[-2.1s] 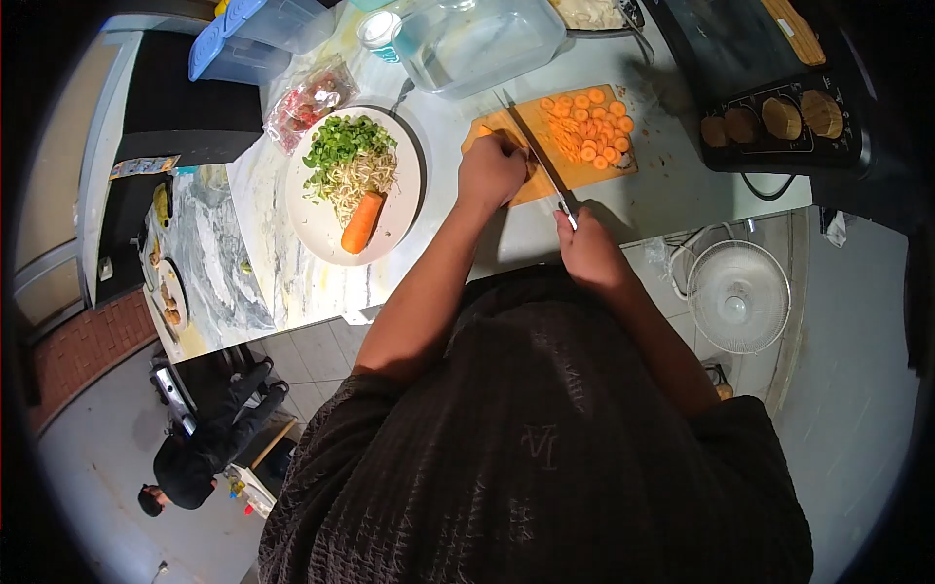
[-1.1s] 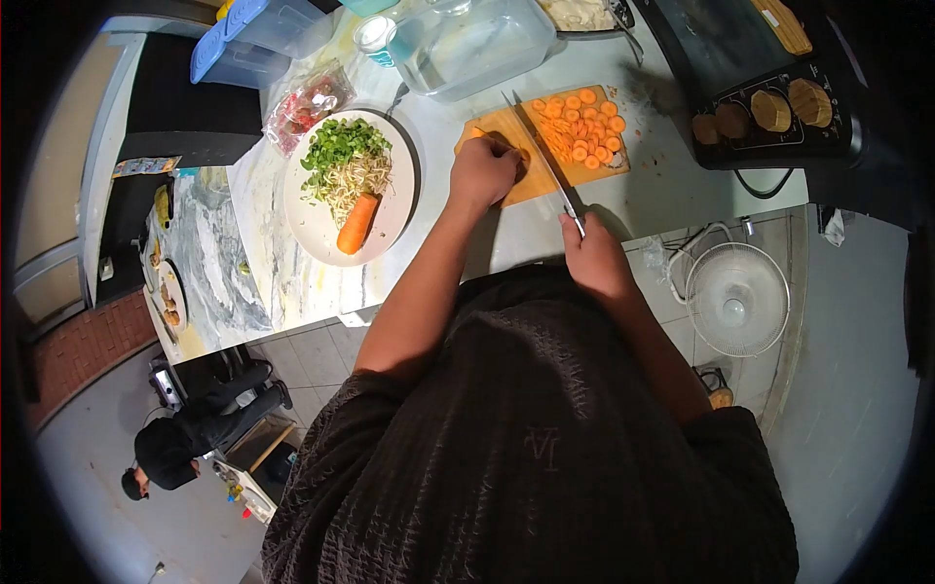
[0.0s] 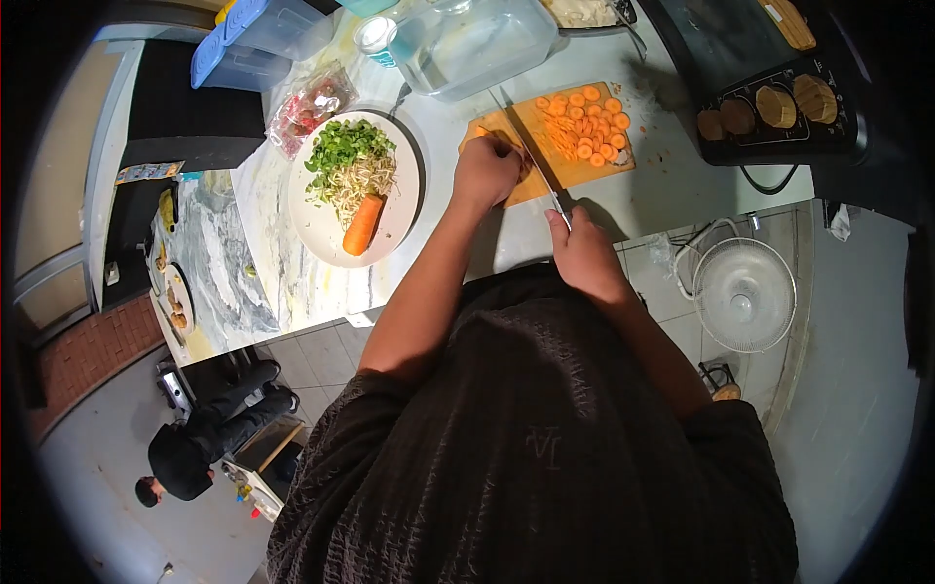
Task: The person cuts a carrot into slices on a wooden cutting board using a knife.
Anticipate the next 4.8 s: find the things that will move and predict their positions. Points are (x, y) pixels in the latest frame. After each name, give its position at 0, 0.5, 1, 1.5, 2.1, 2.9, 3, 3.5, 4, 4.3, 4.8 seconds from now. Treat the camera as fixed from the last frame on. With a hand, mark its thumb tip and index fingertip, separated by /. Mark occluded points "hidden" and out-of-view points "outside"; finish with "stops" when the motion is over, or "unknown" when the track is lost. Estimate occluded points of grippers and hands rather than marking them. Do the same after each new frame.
kitchen knife: (542, 168) (544, 171) (541, 160) (553, 163) (541, 160) (538, 161) (538, 162) (536, 157) (552, 168) (554, 169) (563, 160)
right hand: (551, 211)/(569, 224) (552, 219)/(570, 232) (547, 208)/(565, 223) (562, 212)/(579, 223) (551, 209)/(568, 221) (548, 209)/(566, 225) (549, 210)/(567, 225) (546, 205)/(565, 219) (563, 217)/(579, 228) (566, 217)/(582, 229) (573, 210)/(585, 218)

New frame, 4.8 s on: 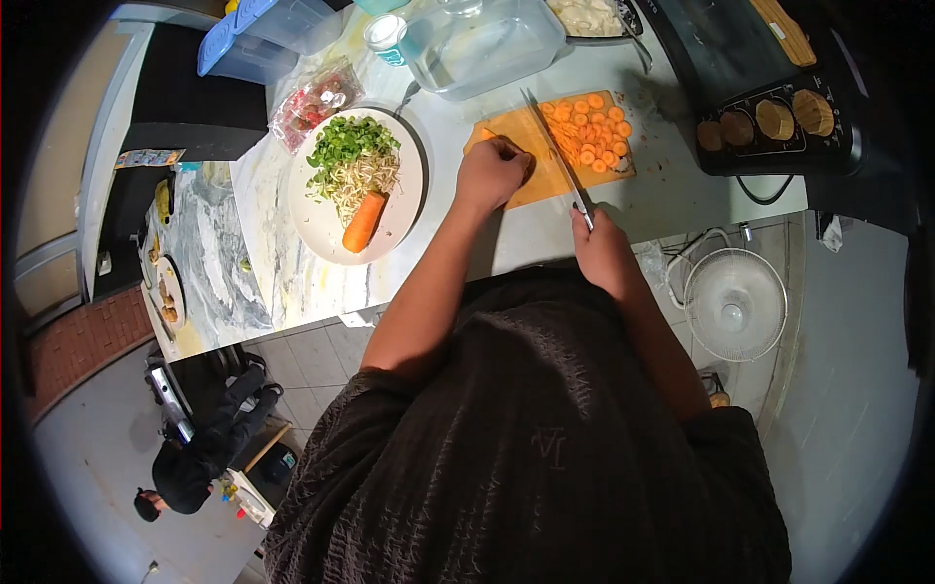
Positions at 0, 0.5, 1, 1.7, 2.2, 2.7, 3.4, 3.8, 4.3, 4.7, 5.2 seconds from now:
carrot piece: (529, 158) (546, 158) (553, 159) (537, 159) (536, 157) (537, 157) (534, 158) (535, 159) (536, 158) (537, 158) hidden
left hand: (528, 161)/(519, 167) (547, 157)/(533, 160) (548, 159)/(533, 158) (530, 158)/(523, 164) (533, 159)/(526, 165) (533, 159)/(527, 167) (533, 159)/(526, 170) (531, 159)/(524, 168) (534, 160)/(527, 167) (535, 158)/(528, 168) (524, 151)/(522, 164)

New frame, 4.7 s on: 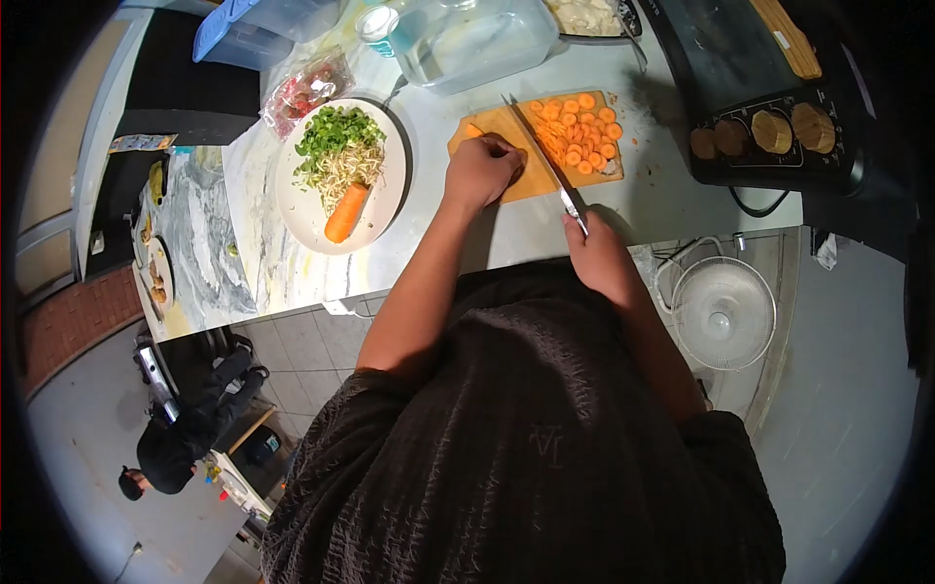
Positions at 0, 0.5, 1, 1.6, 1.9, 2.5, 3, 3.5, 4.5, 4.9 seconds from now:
kitchen knife: (554, 169) (543, 171) (551, 165) (561, 178) (561, 183) (543, 175) (553, 167) (544, 162) (536, 164) (536, 164)
small carrot wedge: (472, 131) (472, 131) hidden hidden hidden (474, 129) (495, 139) (511, 152) stops
left hand: (520, 156)/(513, 165) (508, 149)/(506, 162) (505, 136)/(487, 144) (541, 150)/(497, 138) (539, 142)/(504, 131) (467, 124)/(460, 125) (502, 149)/(488, 138) (513, 153)/(500, 159) (517, 153)/(507, 167) (516, 153)/(507, 169)
right hand: (566, 217)/(580, 231) (558, 218)/(572, 232) (577, 213)/(599, 212) (578, 218)/(600, 218) (576, 219)/(598, 220) (567, 219)/(580, 228) (571, 213)/(584, 226) (563, 205)/(574, 227) (547, 209)/(557, 224) (547, 208)/(558, 225)

